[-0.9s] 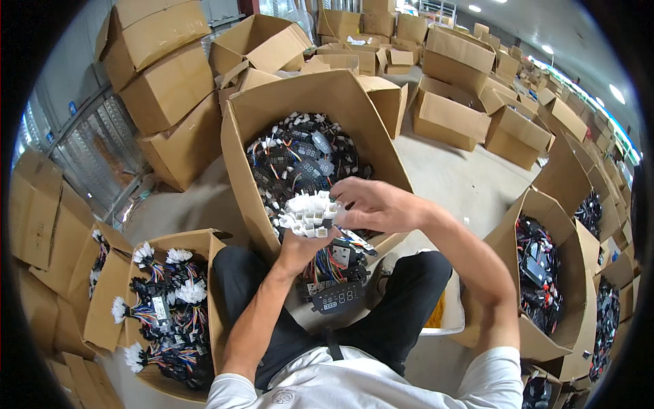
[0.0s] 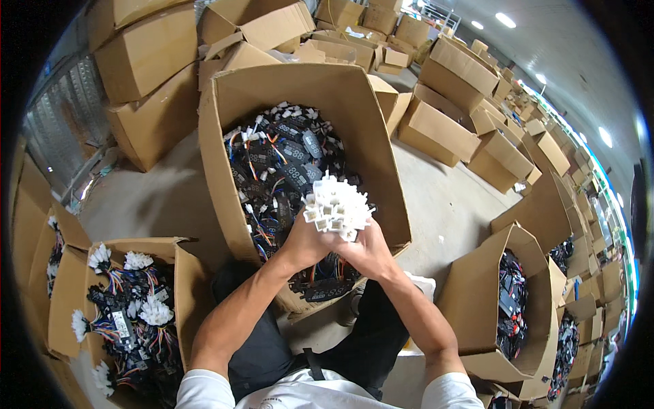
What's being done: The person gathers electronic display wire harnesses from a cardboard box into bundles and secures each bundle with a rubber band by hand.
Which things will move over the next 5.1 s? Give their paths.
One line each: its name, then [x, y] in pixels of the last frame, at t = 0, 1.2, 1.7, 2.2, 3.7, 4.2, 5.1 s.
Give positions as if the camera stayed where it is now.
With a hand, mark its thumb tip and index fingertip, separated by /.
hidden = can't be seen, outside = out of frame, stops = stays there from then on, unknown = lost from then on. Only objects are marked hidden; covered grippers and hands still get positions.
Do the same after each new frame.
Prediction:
bundle of display wire harnesses with white connectors: [331, 235] [312, 243] [298, 234] [294, 236] [300, 240] [318, 260] [311, 261]
left hand: [351, 228]/[354, 212] [314, 236]/[310, 226] [307, 214]/[303, 204] [304, 210]/[299, 194] [309, 212]/[306, 205] [315, 257]/[312, 228] [310, 244]/[307, 231]
right hand: [324, 243]/[326, 205] [374, 234]/[385, 214] [369, 252]/[361, 254] [346, 266]/[333, 260] [315, 302]/[330, 277] [303, 274]/[328, 225] [401, 316]/[401, 318]

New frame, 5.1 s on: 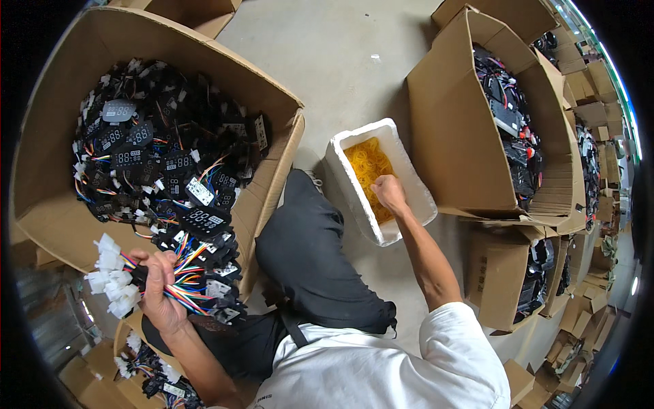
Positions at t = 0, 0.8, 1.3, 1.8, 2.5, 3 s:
bundle of display wire harnesses with white connectors: [174, 276] [181, 271] [187, 268] [187, 272] [164, 274] [151, 216]
yellow rubber band: hidden hidden hidden [309, 144] [131, 239] [123, 196]
left hand: [153, 266]/[145, 249] [164, 260]/[159, 253] [179, 250]/[172, 244] [181, 256]/[178, 239] [158, 256]/[142, 231] [172, 205]/[156, 192]
right hand: [374, 183]/[377, 184] [374, 189]/[374, 190] [376, 187]/[380, 190] [315, 140]/[314, 141] [122, 197]/[122, 226] [109, 313]/[124, 190]

